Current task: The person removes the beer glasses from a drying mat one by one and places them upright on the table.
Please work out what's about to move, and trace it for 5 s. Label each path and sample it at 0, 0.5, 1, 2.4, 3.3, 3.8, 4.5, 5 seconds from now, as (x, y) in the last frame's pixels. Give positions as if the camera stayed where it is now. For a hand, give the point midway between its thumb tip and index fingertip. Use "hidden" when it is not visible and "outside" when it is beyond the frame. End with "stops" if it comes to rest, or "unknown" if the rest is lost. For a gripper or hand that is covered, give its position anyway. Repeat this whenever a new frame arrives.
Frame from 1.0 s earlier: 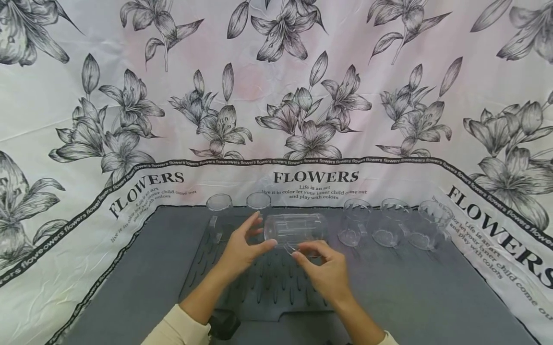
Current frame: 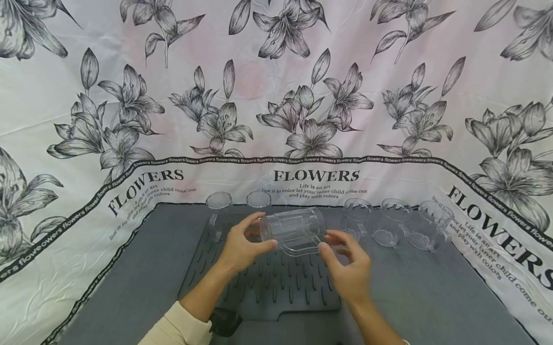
clear beer mug: (293, 228) (298, 229) (299, 224) (298, 229) (323, 227) (347, 232) (368, 250) (368, 260)
left hand: (276, 226) (279, 229) (285, 235) (294, 245) (231, 253) (206, 266) (202, 284) (202, 284)
right hand: (326, 238) (321, 243) (323, 232) (296, 249) (321, 248) (346, 254) (372, 274) (374, 283)

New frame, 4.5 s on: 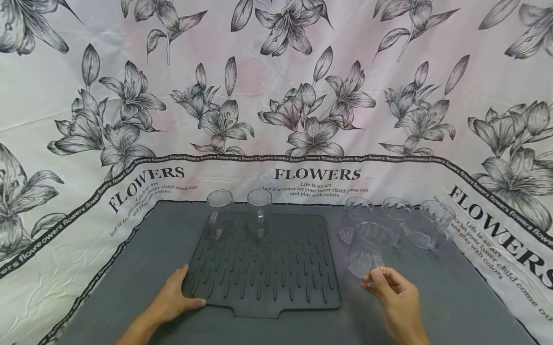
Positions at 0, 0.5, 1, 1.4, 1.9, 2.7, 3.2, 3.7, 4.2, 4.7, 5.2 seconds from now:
clear beer mug: (370, 249) (369, 259) (371, 263) stops
right hand: (373, 273) (375, 282) (376, 285) (378, 286) (390, 279) (391, 253) (324, 216) (296, 204) (280, 206) (268, 214) (257, 217)

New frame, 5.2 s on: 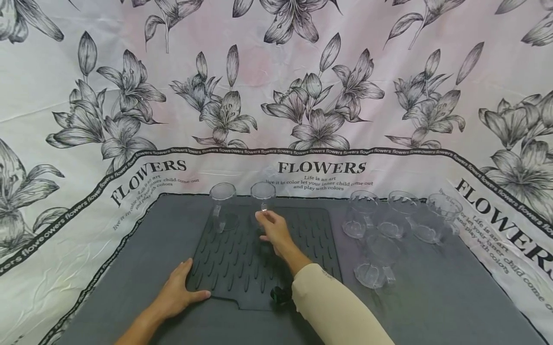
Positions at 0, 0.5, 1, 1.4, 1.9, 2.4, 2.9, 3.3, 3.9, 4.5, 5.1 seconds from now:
clear beer mug: (264, 205) (263, 205) (274, 203) (285, 202) (294, 207) (313, 216) (319, 210) (314, 218) (315, 226) (308, 233) (304, 236)
left hand: (206, 274) (206, 274) (206, 275) (206, 274) (206, 274) (206, 275) (207, 275) (207, 275) (210, 271) (262, 235) (284, 232)
right hand: (261, 212) (262, 213) (272, 214) (282, 214) (292, 224) (311, 234) (319, 234) (319, 241) (317, 248) (309, 256) (304, 263)

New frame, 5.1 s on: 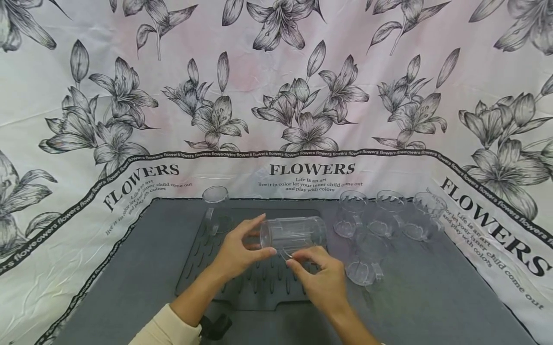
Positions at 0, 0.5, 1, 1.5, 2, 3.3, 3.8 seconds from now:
clear beer mug: (293, 234) (286, 234) (290, 229) (289, 227) (289, 223) (294, 221) (317, 214)
left hand: (274, 231) (270, 231) (270, 232) (275, 239) (280, 240) (282, 243) (247, 244)
right hand: (293, 260) (315, 245) (311, 245) (307, 235) (294, 233) (294, 241) (322, 236)

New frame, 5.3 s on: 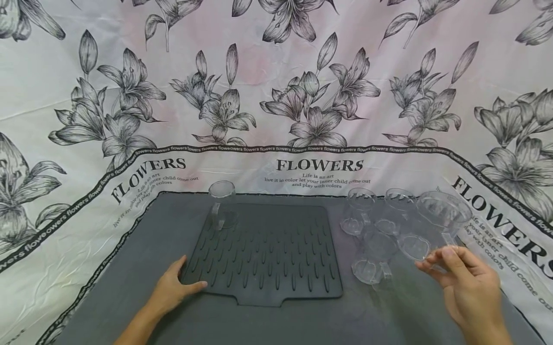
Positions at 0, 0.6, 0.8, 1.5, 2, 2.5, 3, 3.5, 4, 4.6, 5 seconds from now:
clear beer mug: (432, 225) (437, 235) (433, 243) (421, 258) stops
right hand: (441, 250) (449, 262) (446, 267) (439, 277) (437, 280) (449, 269) (473, 251) (446, 243) (394, 231) (312, 212) (281, 208)

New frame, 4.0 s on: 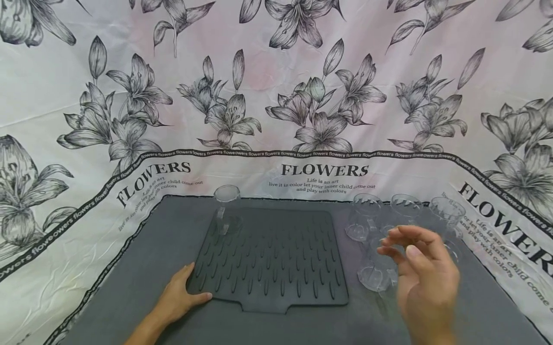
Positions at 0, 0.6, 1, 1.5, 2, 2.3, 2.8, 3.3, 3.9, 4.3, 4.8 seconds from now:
clear beer mug: (228, 210) (228, 210) (228, 210) (228, 210) (228, 210) (228, 210) (228, 210) (228, 210) (231, 206) (238, 209) (250, 214)
right hand: (405, 237) (320, 216) (288, 212) (258, 214) (240, 215) (231, 219) (226, 221) (218, 222) (225, 219) (235, 223) (247, 231)

